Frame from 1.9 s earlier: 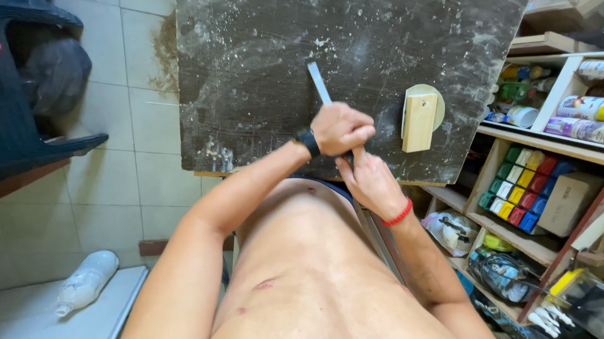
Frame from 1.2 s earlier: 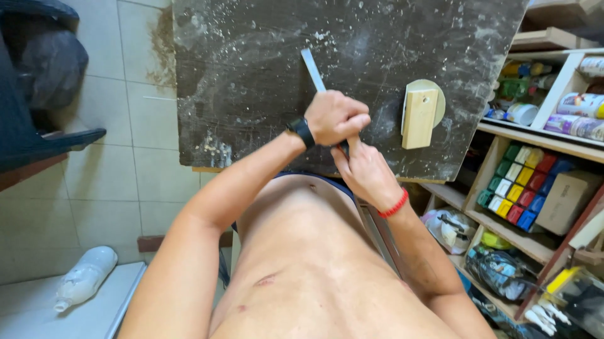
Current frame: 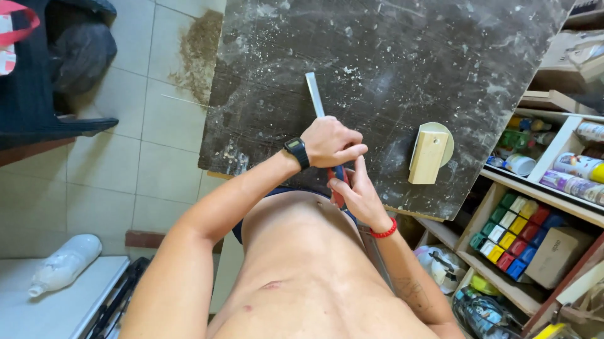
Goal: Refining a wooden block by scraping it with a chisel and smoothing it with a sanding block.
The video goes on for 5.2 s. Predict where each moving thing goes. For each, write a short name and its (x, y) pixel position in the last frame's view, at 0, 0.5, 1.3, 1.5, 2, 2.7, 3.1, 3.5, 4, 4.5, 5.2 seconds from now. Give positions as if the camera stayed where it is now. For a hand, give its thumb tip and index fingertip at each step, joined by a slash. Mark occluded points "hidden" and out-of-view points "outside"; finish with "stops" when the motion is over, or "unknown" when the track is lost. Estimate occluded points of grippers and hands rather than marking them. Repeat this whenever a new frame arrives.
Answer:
chisel with red and blue handle: (326, 134) (310, 120) (310, 120) (307, 111) (310, 115) (311, 116) (311, 117) (310, 116) (307, 114) (309, 115) (307, 103)
left hand: (365, 151)/(348, 150) (361, 129)/(344, 132) (361, 128)/(350, 128) (359, 120)/(348, 119) (358, 124)/(347, 123) (362, 122)/(347, 124) (363, 117)/(350, 123) (361, 117)/(348, 122) (356, 112)/(343, 118) (357, 116)/(344, 121) (355, 100)/(343, 108)
right hand: (334, 181)/(344, 152) (319, 160)/(328, 139) (313, 156)/(315, 144) (311, 147)/(311, 139) (311, 151)/(311, 145) (313, 153)/(313, 144) (313, 150)/(312, 147) (310, 151)/(310, 149) (306, 151)/(306, 153) (309, 150)/(310, 147) (310, 139)/(310, 135)

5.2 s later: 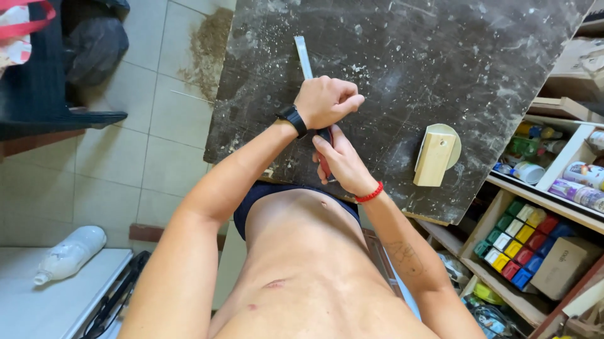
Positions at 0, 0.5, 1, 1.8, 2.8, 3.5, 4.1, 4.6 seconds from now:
chisel with red and blue handle: (314, 101) (303, 74) (301, 63) (305, 82) (301, 70) (297, 65) (300, 69) (302, 79)
left hand: (363, 99)/(350, 107) (356, 62)/(342, 79) (353, 55)/(339, 70) (356, 74)/(338, 88) (354, 63)/(334, 73) (350, 56)/(329, 65) (350, 56)/(331, 73) (352, 70)/(333, 82)
right hand: (316, 137)/(316, 133) (312, 109)/(308, 108) (308, 100)/(308, 104) (312, 112)/(311, 117) (308, 102)/(309, 110) (302, 97)/(302, 105) (306, 101)/(308, 109) (308, 109)/(312, 118)

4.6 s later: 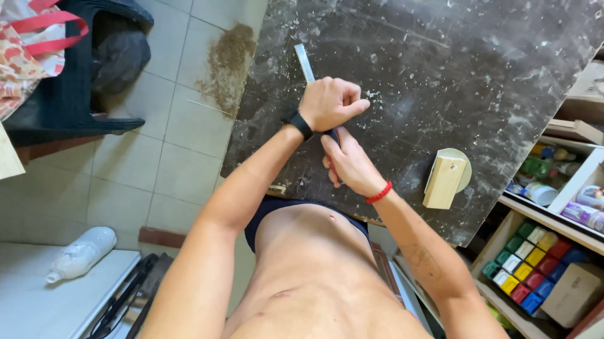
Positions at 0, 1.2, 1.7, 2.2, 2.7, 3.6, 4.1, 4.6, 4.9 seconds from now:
chisel with red and blue handle: (319, 107) (320, 104) (321, 108) (321, 94) (325, 92) (324, 93) (323, 108) (324, 110) (328, 111)
left hand: (366, 100)/(348, 110) (366, 96)/(348, 103) (364, 100)/(348, 110) (367, 82)/(352, 94) (371, 83)/(354, 94) (370, 87)/(353, 95) (367, 102)/(350, 111) (378, 121)/(362, 120) (375, 123)/(365, 123)
right hand: (324, 138)/(327, 145) (321, 133)/(320, 140) (325, 138)/(329, 147) (327, 124)/(330, 134) (329, 123)/(333, 132) (326, 124)/(328, 131) (324, 137)/(332, 147) (331, 143)/(331, 163) (337, 145)/(334, 144)

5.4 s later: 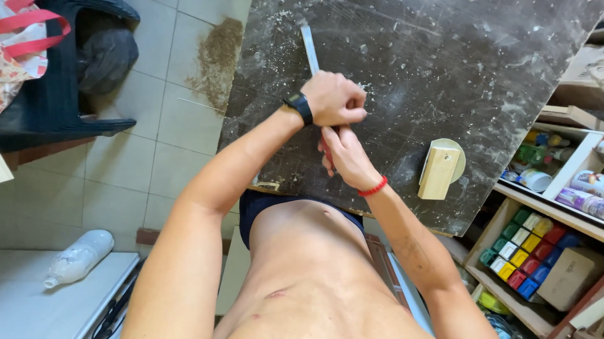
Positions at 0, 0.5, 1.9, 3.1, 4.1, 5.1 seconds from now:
left hand: (364, 113)/(354, 110) (371, 113)/(354, 112) (369, 116)/(351, 115) (364, 95)/(347, 100) (366, 96)/(351, 103) (370, 101)/(351, 101)

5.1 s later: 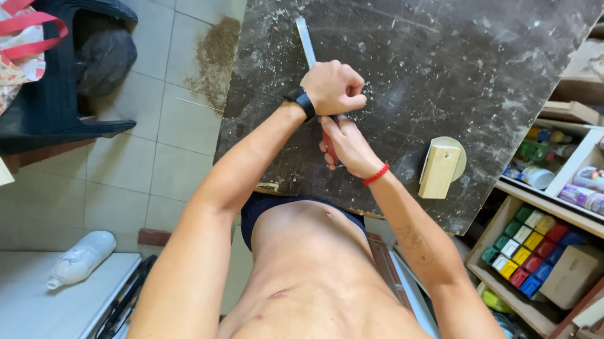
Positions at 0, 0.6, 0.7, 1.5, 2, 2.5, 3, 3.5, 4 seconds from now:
chisel with red and blue handle: (319, 88) (319, 86) (322, 96) (330, 98) (334, 102) (332, 86) (332, 87) (330, 87) (328, 91)
left hand: (369, 101)/(350, 101) (371, 98)/(352, 96) (373, 104)/(354, 105) (373, 102)/(361, 104) (373, 119)/(353, 122) (375, 107)/(349, 107) (371, 109)/(346, 109) (368, 113)/(345, 110) (368, 117)/(344, 115)
right hand: (322, 117)/(322, 129) (324, 114)/(322, 126) (325, 121)/(323, 133) (344, 156)/(354, 121) (349, 154)/(354, 133) (343, 141)/(350, 119) (343, 145)/(349, 123) (339, 144)/(345, 123) (337, 150)/(344, 127)

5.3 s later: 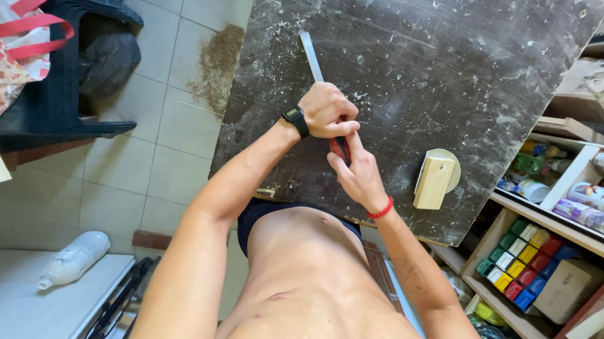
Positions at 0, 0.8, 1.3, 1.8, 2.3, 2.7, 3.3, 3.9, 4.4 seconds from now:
chisel with red and blue handle: (326, 100) (324, 97) (323, 98) (323, 100) (350, 100) (412, 120) (430, 146) (455, 163) (464, 183)
left hand: (359, 127)/(339, 122) (356, 125)/(337, 119) (358, 124)/(337, 120) (360, 124)/(337, 121) (342, 108)/(360, 84) (292, 33)/outside (346, 125)/(367, 101) (357, 138)/(374, 103) (317, 19)/outside
right hand: (332, 154)/(341, 125) (325, 149)/(337, 123) (325, 150)/(337, 124) (328, 151)/(339, 123) (358, 150)/(366, 120) (405, 169)/(413, 146) (419, 192)/(430, 169) (440, 207)/(447, 187) (447, 232)/(440, 215)

